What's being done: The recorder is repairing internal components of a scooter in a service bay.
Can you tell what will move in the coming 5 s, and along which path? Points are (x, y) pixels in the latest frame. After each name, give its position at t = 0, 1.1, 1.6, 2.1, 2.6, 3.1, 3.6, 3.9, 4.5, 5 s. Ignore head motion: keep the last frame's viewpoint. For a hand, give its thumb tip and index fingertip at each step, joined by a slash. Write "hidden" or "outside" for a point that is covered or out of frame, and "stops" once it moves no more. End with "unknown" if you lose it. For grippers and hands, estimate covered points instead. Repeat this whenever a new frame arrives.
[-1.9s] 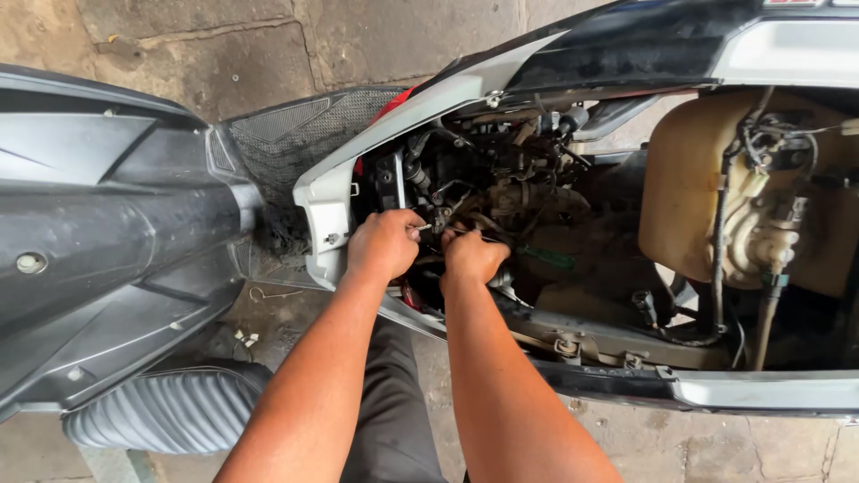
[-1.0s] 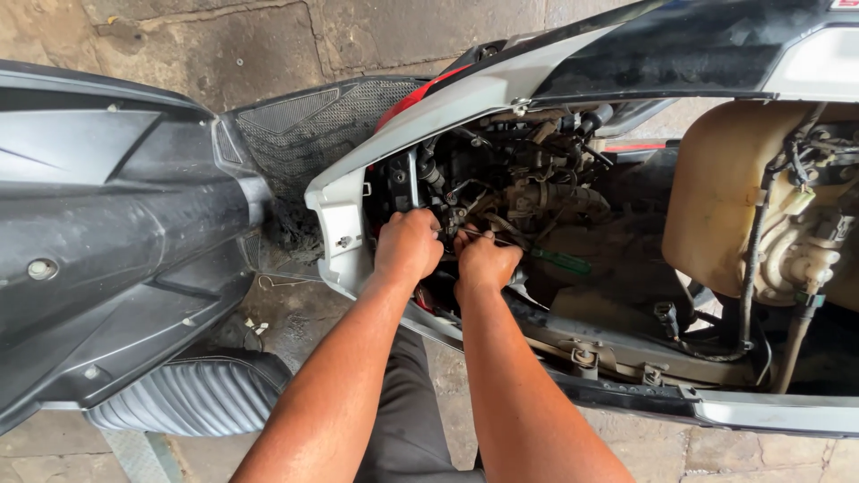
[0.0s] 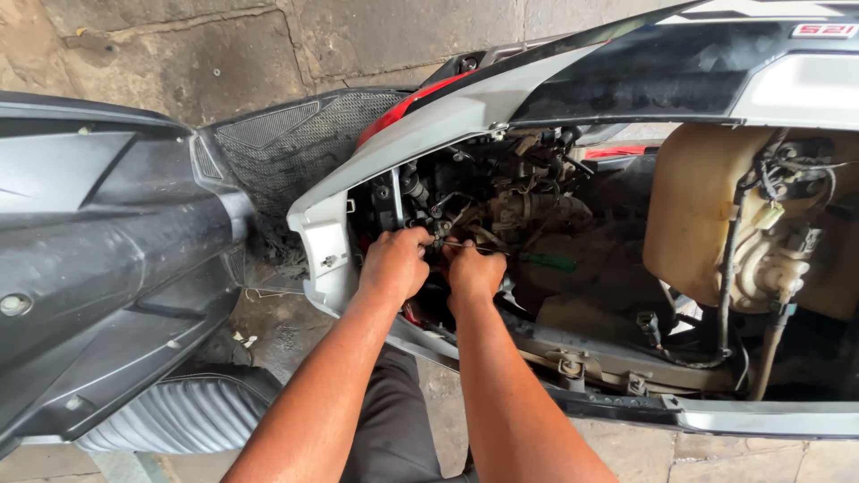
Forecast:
green-handled screwdriver: (519, 256) (520, 259) (519, 256) (520, 259) (520, 258) (521, 257) (518, 253) (533, 291) (227, 259) (271, 207)
left hand: (419, 255)/(429, 243) (421, 257)/(430, 244) (422, 260)/(429, 248) (421, 260)/(428, 242) (419, 265)/(427, 244) (419, 267)/(427, 245) (421, 270)/(428, 247) (428, 267)/(431, 247) (240, 258)/(241, 261) (266, 234)/(251, 229)
right hand: (469, 240)/(462, 242) (464, 243)/(462, 242) (466, 241)/(458, 244) (464, 243)/(457, 240) (465, 244)/(461, 246) (461, 243)/(459, 247) (464, 241)/(453, 246) (471, 264)/(463, 265) (426, 281)/(434, 269) (423, 260)/(451, 261)

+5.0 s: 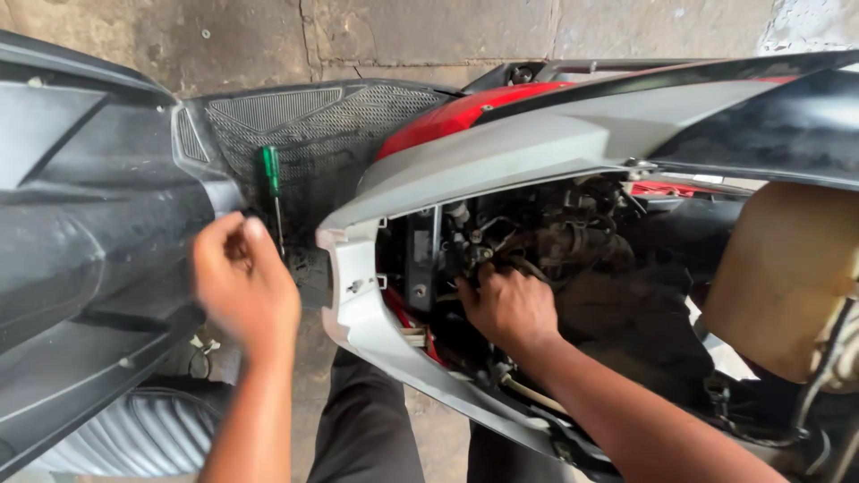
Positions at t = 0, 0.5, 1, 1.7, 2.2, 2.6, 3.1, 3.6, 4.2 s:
left hand: (274, 231)/(255, 221) (480, 267)/(457, 275) (476, 263)/(454, 268) (481, 292)/(475, 274) (499, 294)/(496, 275) (507, 293)/(490, 281) (522, 293)/(500, 280) (505, 308)/(489, 279) (539, 325)/(535, 294)
right hand: (460, 282)/(489, 285) (481, 286)/(493, 290) (496, 297)/(492, 278) (527, 306)/(502, 281) (584, 364)/(585, 331) (486, 326)/(506, 313) (484, 316)/(481, 306) (520, 342)/(517, 317) (546, 330)/(558, 322)

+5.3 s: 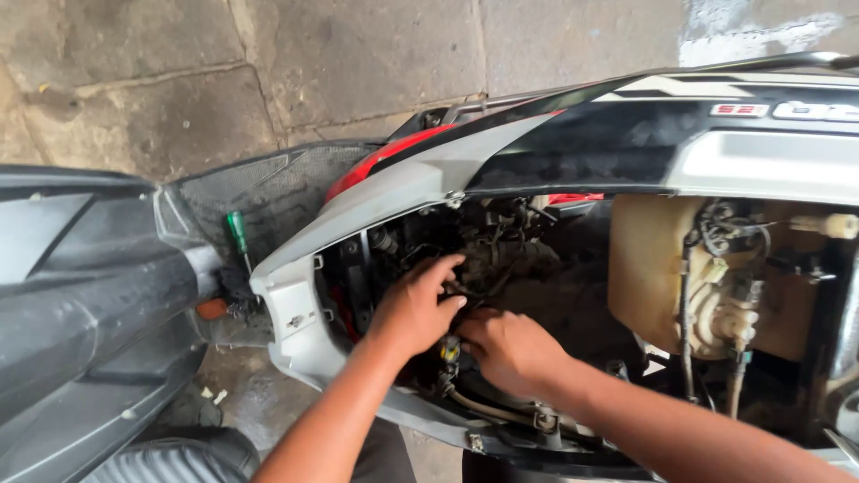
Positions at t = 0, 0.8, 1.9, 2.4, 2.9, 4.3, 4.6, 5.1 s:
left hand: (459, 300)/(461, 260) (387, 315)/(393, 311) (462, 237)/(449, 219) (443, 237)/(440, 238) (449, 237)/(447, 233) (477, 223)/(470, 212) (462, 224)/(471, 213) (466, 220)/(469, 210)
right hand: (477, 349)/(469, 338) (466, 259)/(470, 250) (499, 211)/(498, 202) (469, 213)/(483, 210) (477, 223)/(490, 224) (488, 217)/(486, 225) (478, 227)/(484, 224) (494, 222)/(496, 219)

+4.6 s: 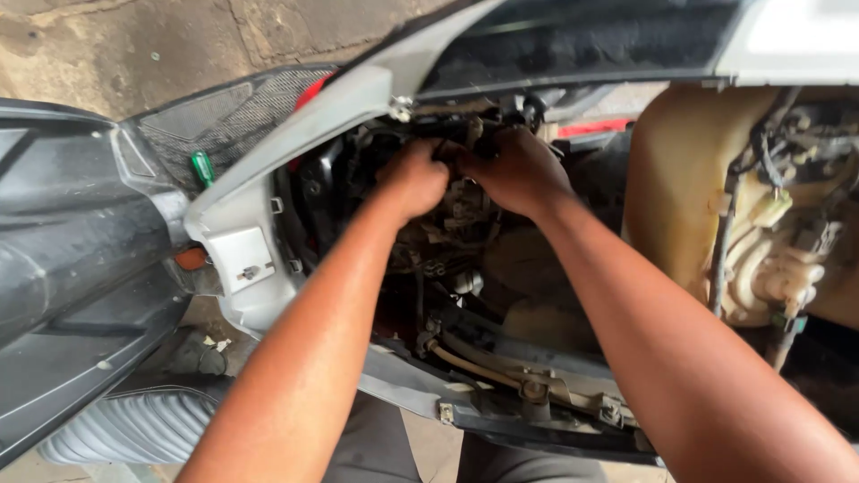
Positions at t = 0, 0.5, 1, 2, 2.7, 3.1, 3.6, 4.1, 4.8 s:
left hand: (447, 168)/(459, 155) (453, 162)/(459, 153) (458, 164)/(457, 150) (464, 166)/(468, 159) (466, 171)/(464, 153) (435, 150)/(447, 134) (465, 151)/(462, 148) (465, 157)/(463, 149) (461, 148)/(467, 137)
right hand: (460, 167)/(472, 165) (481, 160)/(485, 157) (476, 158)/(483, 157) (493, 156)/(490, 165) (491, 149)/(487, 154) (502, 155)/(497, 159) (477, 150)/(488, 162) (497, 165)/(501, 163) (482, 152)/(492, 157)

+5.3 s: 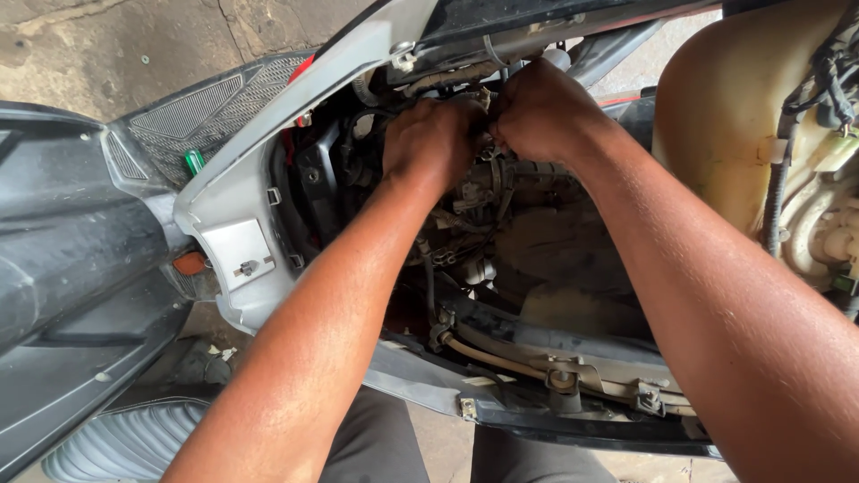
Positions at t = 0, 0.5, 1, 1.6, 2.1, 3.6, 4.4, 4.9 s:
left hand: (481, 132)/(476, 119) (470, 138)/(470, 122) (479, 134)/(481, 123) (484, 134)/(477, 122) (479, 141)/(470, 122) (483, 143)/(475, 129) (478, 151)/(476, 132) (410, 162)/(400, 149)

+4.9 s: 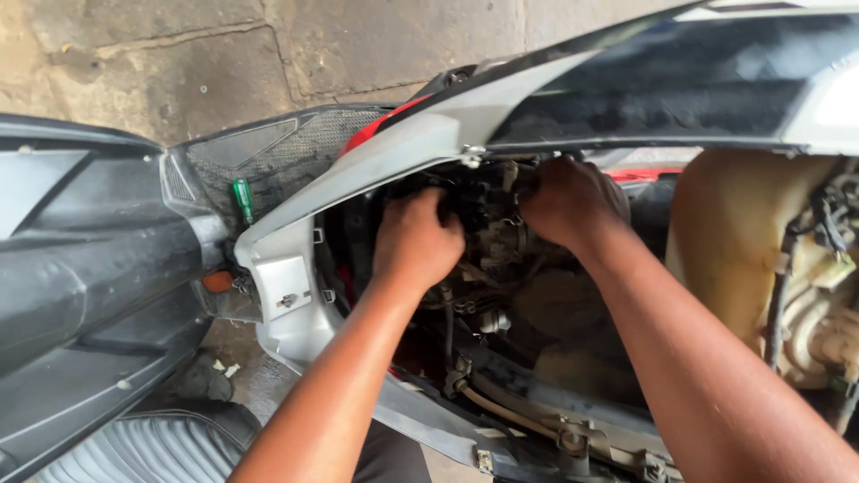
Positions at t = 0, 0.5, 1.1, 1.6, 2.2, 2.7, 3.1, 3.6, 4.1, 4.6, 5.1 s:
left hand: (450, 207)/(440, 193) (471, 234)/(452, 185) (464, 216)/(452, 183) (458, 216)/(447, 178) (462, 227)/(455, 195) (470, 239)/(458, 214) (477, 232)/(458, 207) (473, 226)/(457, 208) (466, 235)/(454, 203) (460, 231)/(454, 210) (463, 229)/(463, 220)
right hand: (527, 194)/(528, 187) (514, 214)/(517, 201) (505, 203)/(499, 195) (510, 217)/(510, 199) (516, 200)/(513, 194) (509, 199)/(508, 196) (519, 226)/(512, 217) (500, 214)/(507, 195) (500, 216)/(508, 191) (497, 216)/(506, 200) (490, 213)/(497, 200)

